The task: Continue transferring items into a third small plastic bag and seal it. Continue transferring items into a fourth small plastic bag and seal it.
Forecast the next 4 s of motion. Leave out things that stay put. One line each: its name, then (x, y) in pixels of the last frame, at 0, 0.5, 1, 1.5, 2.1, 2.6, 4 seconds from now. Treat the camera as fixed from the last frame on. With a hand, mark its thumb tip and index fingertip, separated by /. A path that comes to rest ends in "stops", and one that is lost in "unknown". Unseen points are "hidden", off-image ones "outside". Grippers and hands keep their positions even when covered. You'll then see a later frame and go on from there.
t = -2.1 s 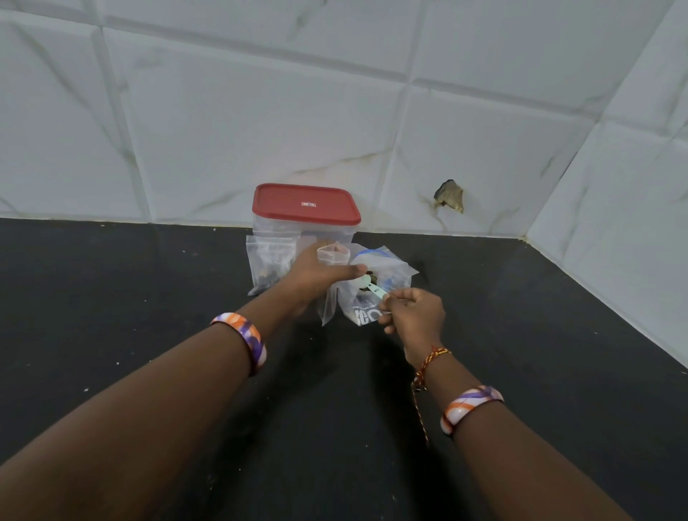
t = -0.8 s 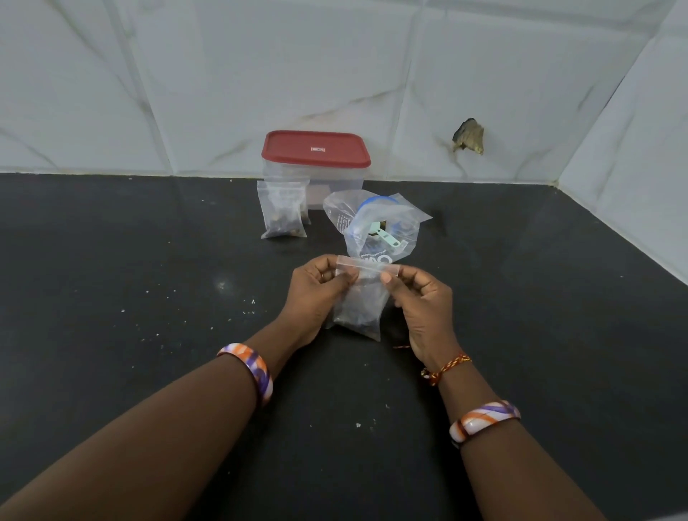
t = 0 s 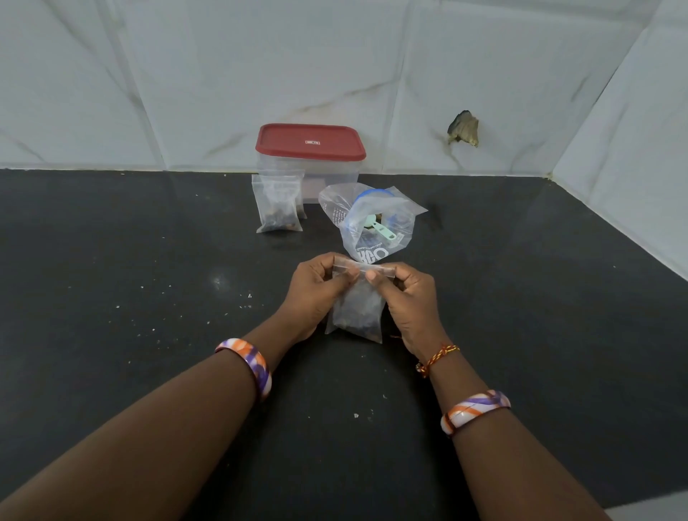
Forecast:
small clear zip bag: (359, 303) (359, 301) (357, 296) (353, 303) (351, 299) (338, 288) (261, 212)
left hand: (357, 272)/(362, 271) (351, 270)/(356, 270) (345, 263)/(357, 267) (359, 275)/(361, 271) (345, 266)/(357, 268) (328, 252)/(344, 259) (389, 164)/(392, 169)
right hand: (369, 273)/(366, 272) (376, 271)/(376, 269) (383, 264)/(379, 270) (368, 277)/(367, 273) (377, 270)/(370, 272) (361, 274)/(359, 275) (411, 187)/(408, 183)

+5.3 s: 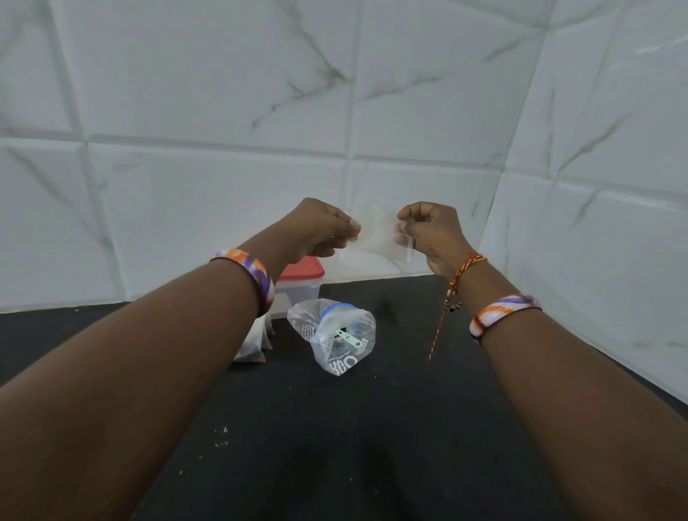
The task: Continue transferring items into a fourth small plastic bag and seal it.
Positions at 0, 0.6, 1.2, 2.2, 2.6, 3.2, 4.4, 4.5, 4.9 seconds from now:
small clear zip bag: (378, 233) (363, 221) (364, 229) (345, 233) (356, 254) (343, 317) (329, 350) (315, 378) (328, 293)
large clear bag with blue zip: (339, 335) (339, 335) (339, 335) (339, 335) (339, 335) (339, 335) (351, 320) (347, 319) (357, 304)
mint green measuring spoon: (348, 338) (348, 338) (348, 338) (348, 338) (348, 338) hidden hidden (360, 330) (350, 310)
left hand: (359, 232)/(355, 231) (350, 221)/(349, 224) (345, 231)/(343, 237) (347, 256)/(355, 215) (351, 280)/(368, 230) (350, 342)/(323, 302) (374, 332)/(333, 305) (357, 345)/(320, 318) (338, 300)/(324, 290)
right hand: (402, 229)/(396, 221) (359, 221)/(365, 220) (376, 229)/(387, 248) (355, 243)/(344, 248) (360, 263)/(345, 275) (367, 317)/(363, 316) (369, 326)/(368, 332) (370, 326)/(368, 337) (355, 314)/(358, 305)

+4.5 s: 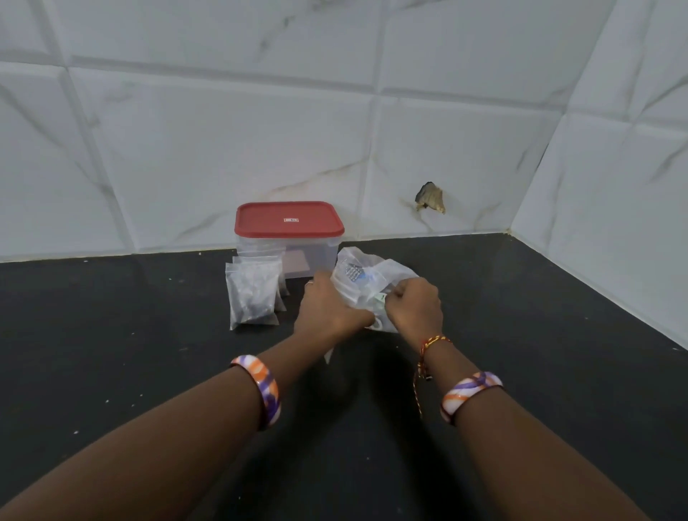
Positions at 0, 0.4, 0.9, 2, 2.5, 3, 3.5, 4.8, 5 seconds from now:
small clear zip bag: (331, 346) (348, 254) hidden (394, 252) (342, 270) (334, 297) (327, 279) (399, 244) (355, 237)
large clear bag with blue zip: (369, 284) (383, 268) (370, 269) (391, 301) (382, 310) (382, 310) (382, 310) (408, 285) (386, 273)
mint green measuring spoon: (383, 295) (373, 274) hidden hidden (392, 300) (386, 288) (363, 266) (378, 277) (380, 278)
left hand: (379, 314)/(339, 281) (360, 262)/(344, 250) (378, 307)/(341, 272) (385, 269)/(386, 248) (369, 295)/(338, 249) (361, 330)/(341, 277) (363, 298)/(332, 255) (406, 253)/(389, 226) (367, 244)/(346, 225)
right hand: (395, 292)/(391, 304) (379, 279)/(382, 269) (377, 285)/(366, 294) (388, 294)/(387, 294) (410, 304)/(413, 308) (412, 291)/(412, 293) (397, 261)/(389, 257) (395, 291)/(395, 292) (392, 284)/(394, 285)

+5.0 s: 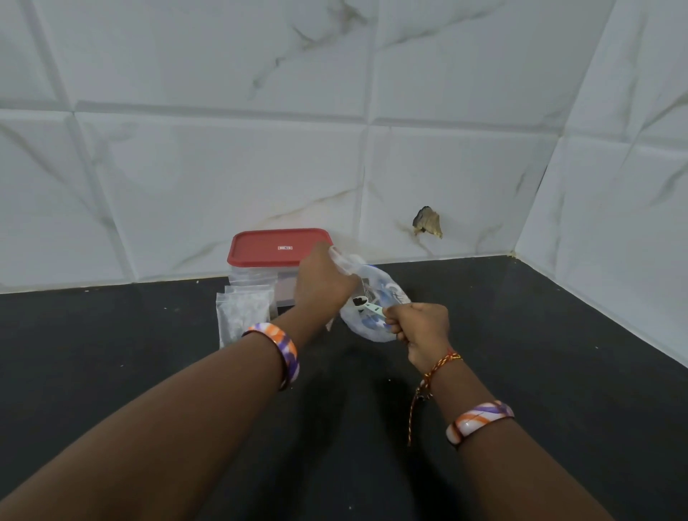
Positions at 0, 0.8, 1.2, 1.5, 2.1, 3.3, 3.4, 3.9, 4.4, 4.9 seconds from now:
small clear zip bag: (344, 266) (313, 305) (315, 291) (321, 299) (350, 288) (393, 281) (378, 281) (347, 296) (337, 308) (341, 341)
large clear bag with blue zip: (374, 303) (352, 318) (352, 318) (352, 318) (364, 308) (382, 317) (379, 320) (368, 311) stops
mint green measuring spoon: (371, 307) (335, 300) (348, 281) (378, 299) hidden hidden hidden (399, 327) (356, 283) (388, 333)
left hand: (355, 273)/(335, 254) (334, 321)/(312, 286) (338, 306)/(310, 272) (330, 301)/(315, 286) (364, 301)/(352, 273) (395, 298)/(389, 266) (374, 293)/(367, 265) (359, 311)/(338, 279) (375, 299)/(346, 269) (355, 331)/(343, 312)
right hand: (383, 313)/(385, 314) (359, 298)/(356, 295) (378, 289)/(375, 286) (404, 309)/(402, 308) (370, 303)/(370, 308) (385, 318)/(384, 315) (382, 320)/(383, 321) (418, 332)/(419, 335) (390, 288)/(387, 291) (408, 348)/(411, 349)

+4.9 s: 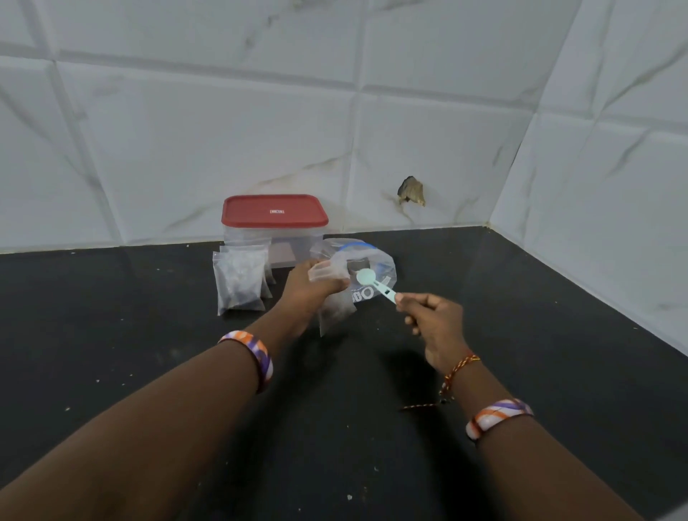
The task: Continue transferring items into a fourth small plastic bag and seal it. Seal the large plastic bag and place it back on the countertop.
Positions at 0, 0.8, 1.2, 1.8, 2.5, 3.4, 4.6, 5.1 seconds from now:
small clear zip bag: (334, 295) (332, 316) (334, 319) (332, 323) (245, 280) (241, 289) stops
large clear bag with blue zip: (363, 269) (363, 269) (363, 269) (363, 269) (363, 269) (361, 265) (359, 191) (378, 175)
mint green measuring spoon: (378, 286) (354, 278) (354, 278) (354, 278) (354, 278) (374, 288) (378, 235) (378, 235)
left hand: (348, 284)/(336, 269) (330, 298)/(333, 290) (328, 296)/(335, 295) (328, 301)/(332, 301) (238, 260)/(227, 241) (356, 271)/(342, 279) (327, 168)/(352, 187) (363, 161)/(367, 159)
right hand: (396, 299)/(398, 301) (341, 293)/(341, 293) (347, 297)/(343, 302) (336, 297)/(332, 299) (278, 268)/(279, 265) (387, 299)/(385, 302) (388, 215)/(385, 223) (410, 157)/(400, 174)

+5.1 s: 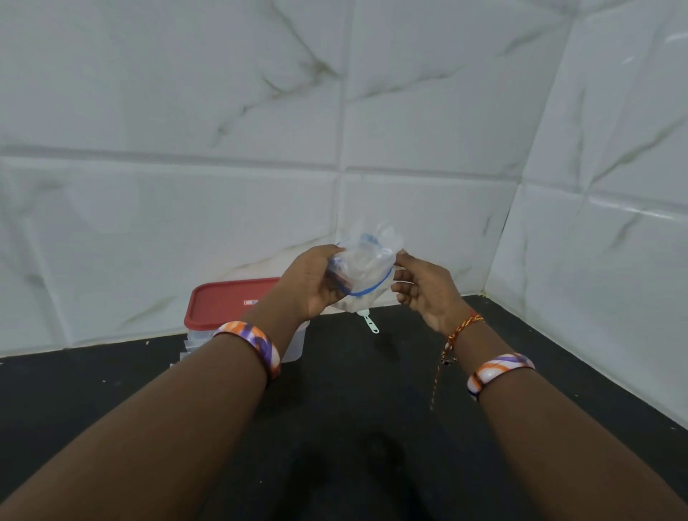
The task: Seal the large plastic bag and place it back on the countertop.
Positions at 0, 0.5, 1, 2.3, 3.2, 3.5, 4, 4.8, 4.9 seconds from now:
large clear bag with blue zip: (365, 267) (363, 220) (353, 224) (303, 230) (302, 223) (327, 250) (360, 302) (371, 292) (388, 286)
left hand: (347, 254)/(351, 250) (338, 216)/(355, 212) (328, 194)/(335, 199) (262, 229)/(250, 217) (270, 191)/(272, 177) (258, 204)/(269, 193) (363, 280)/(358, 220) (332, 269)/(315, 262) (332, 260)/(320, 262)
right hand: (399, 245)/(389, 262) (410, 183)/(382, 221) (413, 202)/(402, 216) (327, 224)/(334, 208) (339, 207)/(377, 187) (361, 273)/(373, 265) (389, 298)/(390, 296) (426, 297)/(419, 290) (444, 298)/(426, 284)

